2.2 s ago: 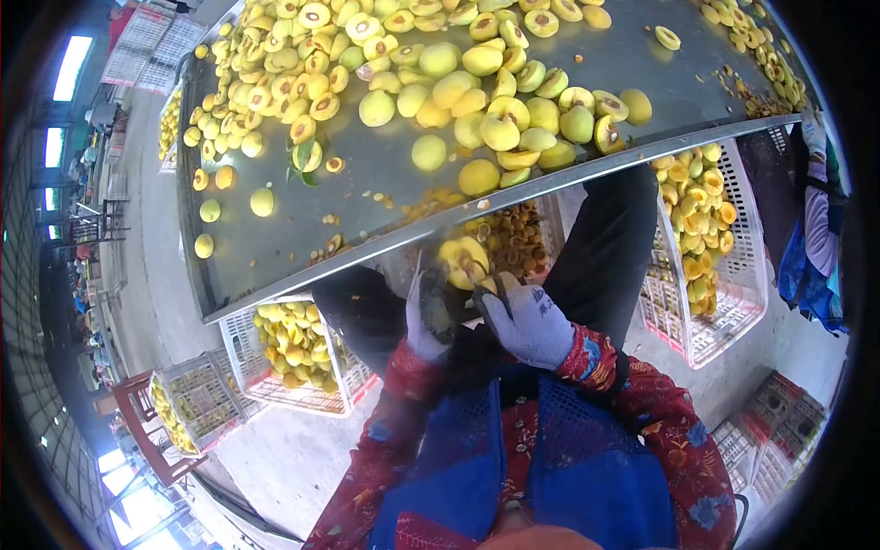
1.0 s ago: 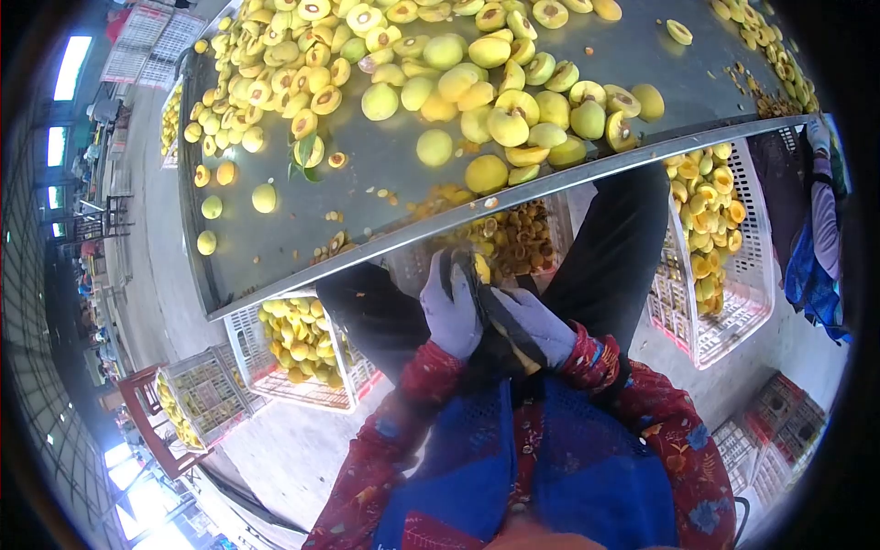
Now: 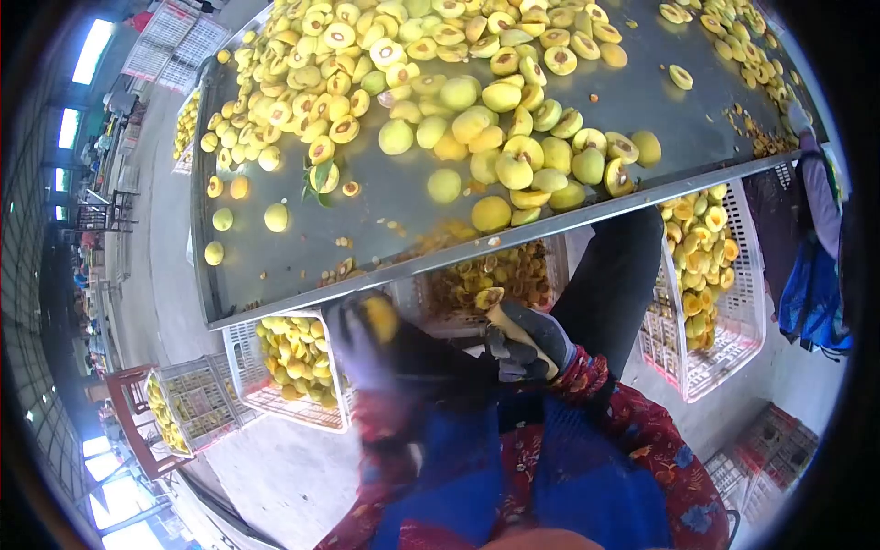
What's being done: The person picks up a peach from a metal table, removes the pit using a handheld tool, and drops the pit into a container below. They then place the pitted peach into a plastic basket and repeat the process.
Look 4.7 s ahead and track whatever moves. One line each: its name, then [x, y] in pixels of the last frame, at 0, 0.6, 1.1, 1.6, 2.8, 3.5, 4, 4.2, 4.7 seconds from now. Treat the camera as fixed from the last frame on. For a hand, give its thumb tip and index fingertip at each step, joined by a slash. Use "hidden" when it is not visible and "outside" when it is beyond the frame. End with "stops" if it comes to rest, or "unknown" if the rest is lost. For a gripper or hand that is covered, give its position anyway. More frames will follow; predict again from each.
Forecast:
wooden-handled pitting tool: [513, 329] [526, 315] [507, 288] [504, 313] [530, 315] [505, 295] [505, 333] [502, 344] [508, 320]
yellow-green peach half: [444, 186] [436, 178] [474, 271] [480, 280] hidden hidden hidden hidden hidden
golden yellow peach half: [491, 213] [491, 213] [491, 213] [491, 213] [462, 208] [468, 281] [474, 284] [480, 288] [339, 324]
left hand: [353, 308]/[349, 299] [449, 184]/[443, 172] [441, 250]/[462, 247] [465, 286]/[447, 262] [461, 221]/[460, 180] [427, 264]/[451, 253] [442, 283]/[450, 265] [455, 274]/[463, 262] [316, 320]/[310, 313]
right hand: [512, 300]/[495, 334] [517, 289]/[511, 311] [497, 321]/[491, 294] [499, 285]/[486, 323] [516, 286]/[513, 309] [491, 328]/[489, 307] [489, 308]/[483, 333] [487, 305]/[484, 340] [505, 290]/[491, 327]

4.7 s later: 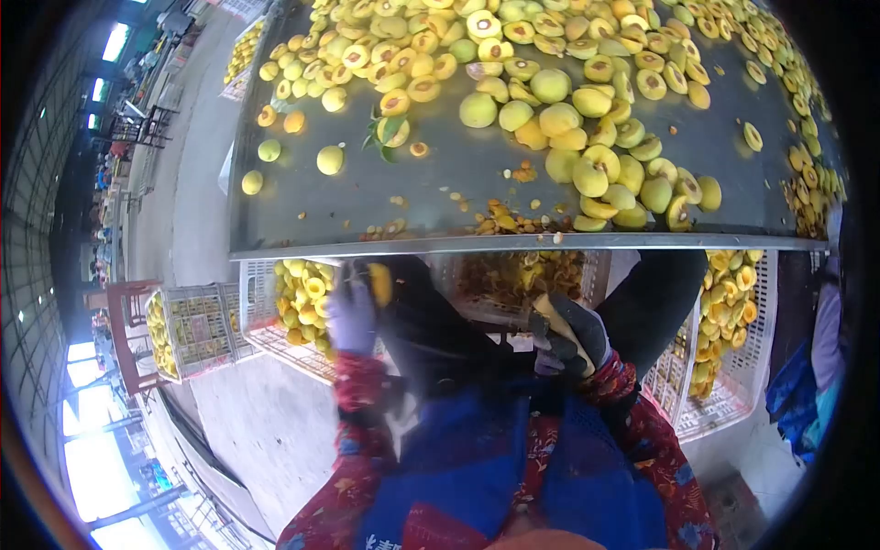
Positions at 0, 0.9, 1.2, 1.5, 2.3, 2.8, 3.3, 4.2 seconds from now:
wooden-handled pitting tool: [558, 322] [544, 312] [548, 298] [561, 310] [540, 292] [555, 287] [549, 307] [539, 312]
pale green peach half: [393, 131] [393, 131] [393, 131] [428, 172] [490, 260] [517, 273] [513, 284] [516, 280]
green leaf sprig: [384, 133] [407, 168] [464, 284] hidden hidden hidden hidden hidden
left hand: [357, 275]/[351, 266] [387, 161]/[396, 155] [438, 274]/[444, 235] [411, 173]/[388, 157] [492, 259]/[496, 235] [512, 274]/[519, 257] [487, 263]/[515, 261] [494, 277]/[496, 258]
right hand: [562, 292]/[541, 324] [535, 293]/[535, 315] [545, 272]/[533, 291] [552, 299]/[550, 289] [528, 310]/[548, 281] [531, 300]/[545, 277] [528, 334]/[532, 317] [524, 331]/[530, 306]

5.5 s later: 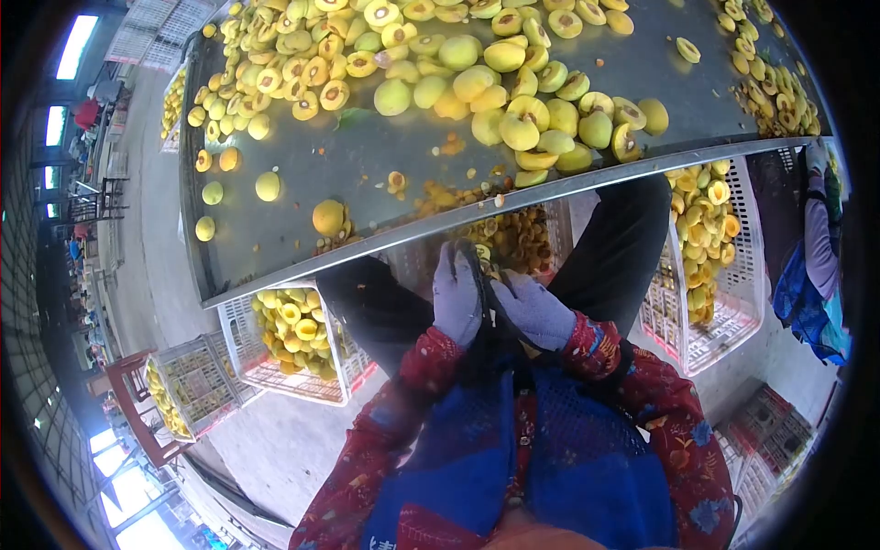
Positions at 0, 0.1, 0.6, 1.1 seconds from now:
wooden-handled pitting tool: [503, 311] [507, 311] [500, 282] [501, 316]

